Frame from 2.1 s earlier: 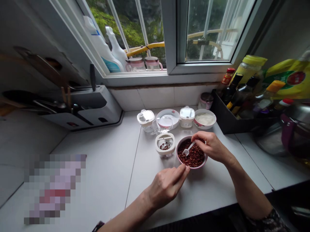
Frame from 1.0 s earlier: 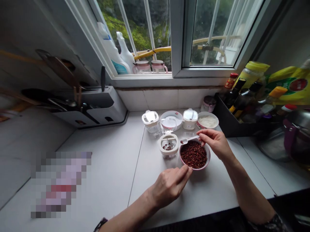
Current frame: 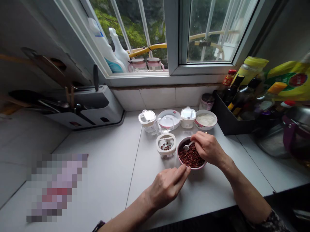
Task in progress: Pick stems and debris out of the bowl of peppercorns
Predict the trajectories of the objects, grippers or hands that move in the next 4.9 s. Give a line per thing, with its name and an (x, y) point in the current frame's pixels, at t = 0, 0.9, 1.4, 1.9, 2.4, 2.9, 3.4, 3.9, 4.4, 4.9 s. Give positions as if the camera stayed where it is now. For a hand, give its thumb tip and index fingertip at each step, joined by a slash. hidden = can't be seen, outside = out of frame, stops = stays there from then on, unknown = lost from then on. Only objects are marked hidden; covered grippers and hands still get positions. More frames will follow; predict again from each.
small white plastic spoon: (189, 146) (190, 145) (189, 146) (189, 147) (188, 146) (189, 145) (187, 148) (188, 146) (185, 139) (183, 139)
right hand: (196, 139)/(192, 143) (198, 137)/(193, 141) (197, 138)/(192, 141) (198, 139)/(193, 143) (198, 139)/(192, 143) (199, 137)/(194, 141) (197, 141)/(191, 144) (197, 138)/(193, 142) (195, 133)/(193, 134) (196, 137)/(190, 137)

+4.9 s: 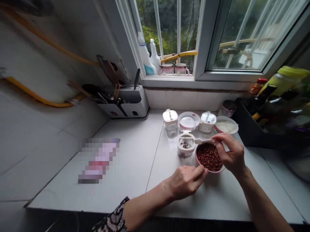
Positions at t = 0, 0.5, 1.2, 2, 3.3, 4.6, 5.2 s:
small white plastic spoon: (204, 141) (208, 153) (205, 152) (207, 149) (204, 149) (205, 153) (206, 152)
right hand: (217, 141)/(211, 140) (215, 146)/(211, 150) (214, 144)/(209, 147) (217, 142)/(212, 145) (214, 144)/(209, 147) (216, 146)/(210, 149) (216, 145)/(211, 148)

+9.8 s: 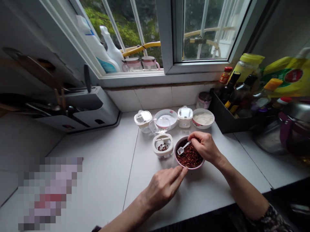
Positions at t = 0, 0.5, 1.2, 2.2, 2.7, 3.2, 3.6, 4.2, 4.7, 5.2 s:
small white plastic spoon: (184, 147) (183, 150) (184, 149) (167, 145) (185, 147) stops
right hand: (193, 139)/(188, 142) (192, 141)/(188, 145) (194, 139)/(189, 143) (185, 147)/(173, 147) (192, 141)/(188, 146) (193, 138)/(189, 143) (193, 138)/(189, 142) (192, 140)/(188, 144) (195, 137)/(191, 141) (192, 139)/(188, 143)

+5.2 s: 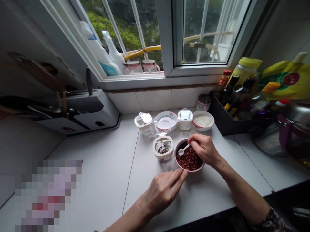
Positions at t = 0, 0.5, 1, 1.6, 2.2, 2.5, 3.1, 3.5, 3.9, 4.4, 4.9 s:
small white plastic spoon: (184, 150) (184, 150) (184, 148) (184, 149) (186, 150) (185, 152) (185, 152) (187, 149) (186, 146) (171, 146) (189, 149)
right hand: (192, 142)/(188, 146) (192, 142)/(188, 146) (192, 141)/(187, 145) (194, 142)/(189, 145) (195, 142)/(190, 147) (195, 142)/(190, 147) (195, 143)/(190, 148) (196, 141)/(192, 144) (196, 139)/(192, 141) (186, 142)/(179, 143) (197, 139)/(194, 144)

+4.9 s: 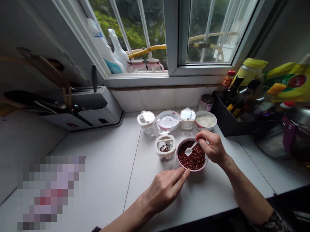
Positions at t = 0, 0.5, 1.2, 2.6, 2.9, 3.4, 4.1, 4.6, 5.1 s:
small white plastic spoon: (191, 148) (186, 150) (187, 150) (192, 151) (188, 153) (187, 151) (188, 149) (187, 148) (187, 141)
right hand: (200, 138)/(197, 144) (195, 142)/(191, 147) (196, 140)/(192, 145) (199, 141)/(195, 146) (194, 143)/(190, 147) (195, 141)/(191, 145) (196, 140)/(192, 145) (196, 139)/(192, 143) (195, 133)/(195, 134)

